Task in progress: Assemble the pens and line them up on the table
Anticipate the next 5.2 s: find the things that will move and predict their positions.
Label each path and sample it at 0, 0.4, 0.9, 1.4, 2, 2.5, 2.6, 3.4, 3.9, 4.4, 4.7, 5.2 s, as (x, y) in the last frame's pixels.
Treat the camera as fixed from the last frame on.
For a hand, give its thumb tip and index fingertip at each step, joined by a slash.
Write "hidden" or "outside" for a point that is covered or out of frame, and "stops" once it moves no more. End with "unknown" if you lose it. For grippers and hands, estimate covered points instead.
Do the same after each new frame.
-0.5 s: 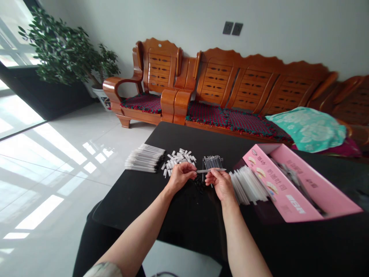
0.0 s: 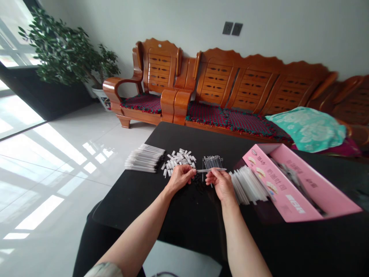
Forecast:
small white pen cap: hidden hidden hidden hidden hidden hidden hidden (175, 163) (190, 167) (198, 171) (199, 174) hidden
small black pen tip: hidden hidden hidden hidden hidden (201, 176) (205, 178) (206, 163) (200, 172) hidden hidden hidden
left hand: (196, 169)/(194, 176) (196, 169)/(194, 174) (197, 170)/(194, 176) (199, 172)/(195, 175) (197, 171)/(195, 177) (201, 178)/(199, 179) (195, 172)/(194, 171) (180, 164)/(178, 162) (192, 166)/(190, 166) (197, 171)/(195, 170) (200, 174)/(198, 178) (202, 176)/(205, 178)

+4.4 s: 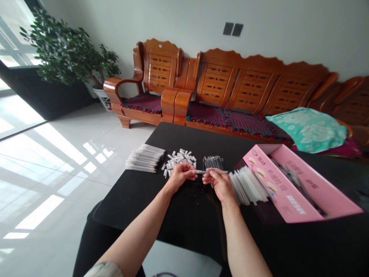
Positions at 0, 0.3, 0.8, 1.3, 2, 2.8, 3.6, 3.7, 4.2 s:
translucent white pen barrel: (211, 172) (211, 172) (210, 174) (168, 156) (142, 159) hidden hidden hidden hidden
translucent white pen barrel: hidden hidden hidden hidden hidden (231, 178) (218, 176) stops
left hand: (197, 171)/(195, 170) (200, 174)/(199, 178) (202, 177)/(206, 179) (165, 155)/(165, 154) (128, 154)/(126, 155) (147, 150)/(148, 148) (192, 168)/(193, 168) (201, 169)/(199, 169) (202, 168)/(201, 168)
right hand: (211, 172)/(209, 170) (211, 172)/(208, 171) (213, 171)/(211, 173) (220, 169)/(214, 166) (218, 169)/(213, 166) (231, 174)/(230, 175) (221, 168)/(221, 171) stops

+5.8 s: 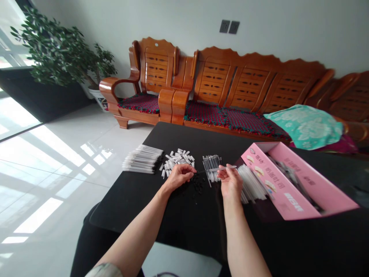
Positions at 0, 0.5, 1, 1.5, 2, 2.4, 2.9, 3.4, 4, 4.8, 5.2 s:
translucent white pen barrel: (222, 168) (213, 171) (210, 173) (221, 171) (219, 171) (213, 170) stops
left hand: (194, 175)/(195, 173) (200, 176)/(203, 172) (201, 177)/(203, 168) (204, 177)/(205, 177) (204, 178)/(204, 178) (198, 169)/(197, 169) (199, 169)/(197, 170) stops
right hand: (227, 167)/(228, 166) (218, 169)/(218, 167) (215, 170)/(214, 167) (223, 167)/(224, 167) (223, 168)/(223, 167) (219, 169)/(219, 167) stops

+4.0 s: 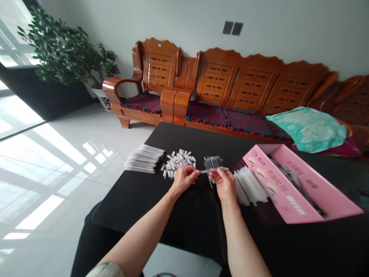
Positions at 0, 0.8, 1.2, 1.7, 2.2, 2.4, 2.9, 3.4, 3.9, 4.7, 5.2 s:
translucent white pen barrel: (214, 170) (214, 170) (214, 170) (214, 170) (214, 170) (214, 171) (220, 174) (221, 173) (221, 173) (213, 173) (212, 172)
small white pen cap: hidden hidden hidden hidden hidden hidden hidden (177, 164) (183, 166) (198, 170) (201, 172)
left hand: (200, 171)/(198, 176) (200, 171)/(198, 175) (200, 171)/(199, 174) (199, 170)/(198, 176) (201, 174)/(199, 176) (201, 176)/(200, 178) (186, 161)/(186, 162) (180, 164)/(181, 161) (185, 169)/(184, 164) (195, 168)/(194, 168) (199, 173)/(199, 172)
right hand: (218, 169)/(219, 169) (218, 169)/(219, 169) (218, 169)/(219, 169) (218, 169)/(219, 169) (218, 169)/(219, 169) (218, 169)/(219, 169) (223, 169)/(222, 163) (220, 173)/(219, 166) (220, 171)/(218, 169) (213, 172)/(211, 170) (213, 171)/(210, 170)

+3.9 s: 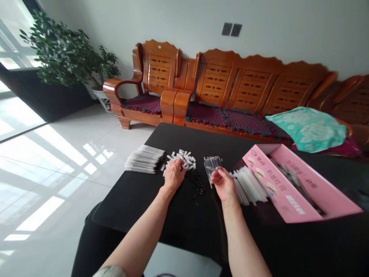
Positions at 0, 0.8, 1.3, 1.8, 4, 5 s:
translucent white pen barrel: (221, 172) (213, 172) (211, 172) (212, 174) hidden hidden
small white pen cap: (183, 166) (197, 170) (200, 172) hidden hidden hidden
left hand: (184, 169)/(184, 165) (195, 168)/(194, 168) (199, 173)/(199, 172) (202, 176)/(203, 179) (157, 173)/(157, 178) (158, 175)/(159, 179)
right hand: (219, 171)/(218, 169) (213, 172)/(210, 170) (212, 171)/(210, 170) (214, 170)/(212, 172) (237, 186)/(237, 188) unknown

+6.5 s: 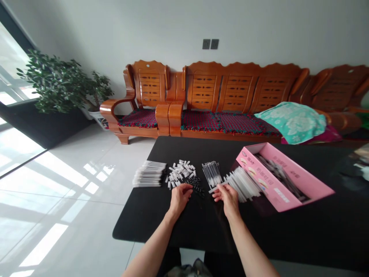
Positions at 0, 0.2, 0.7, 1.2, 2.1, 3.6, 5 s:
translucent white pen barrel: (219, 187) (219, 188) (224, 188) (223, 188) (222, 189) (221, 167) (211, 180)
left hand: (192, 190)/(193, 188) (193, 191)/(194, 189) (213, 189)/(209, 188) (210, 186)/(206, 184) (204, 183)/(203, 180) (193, 198)/(195, 200) (193, 184)/(193, 185)
right hand: (217, 184)/(218, 189) (218, 184)/(219, 190) (224, 185)/(224, 189) (224, 185)/(224, 190) (222, 186)/(222, 190) (219, 166)/(219, 168) (212, 177)/(213, 179)

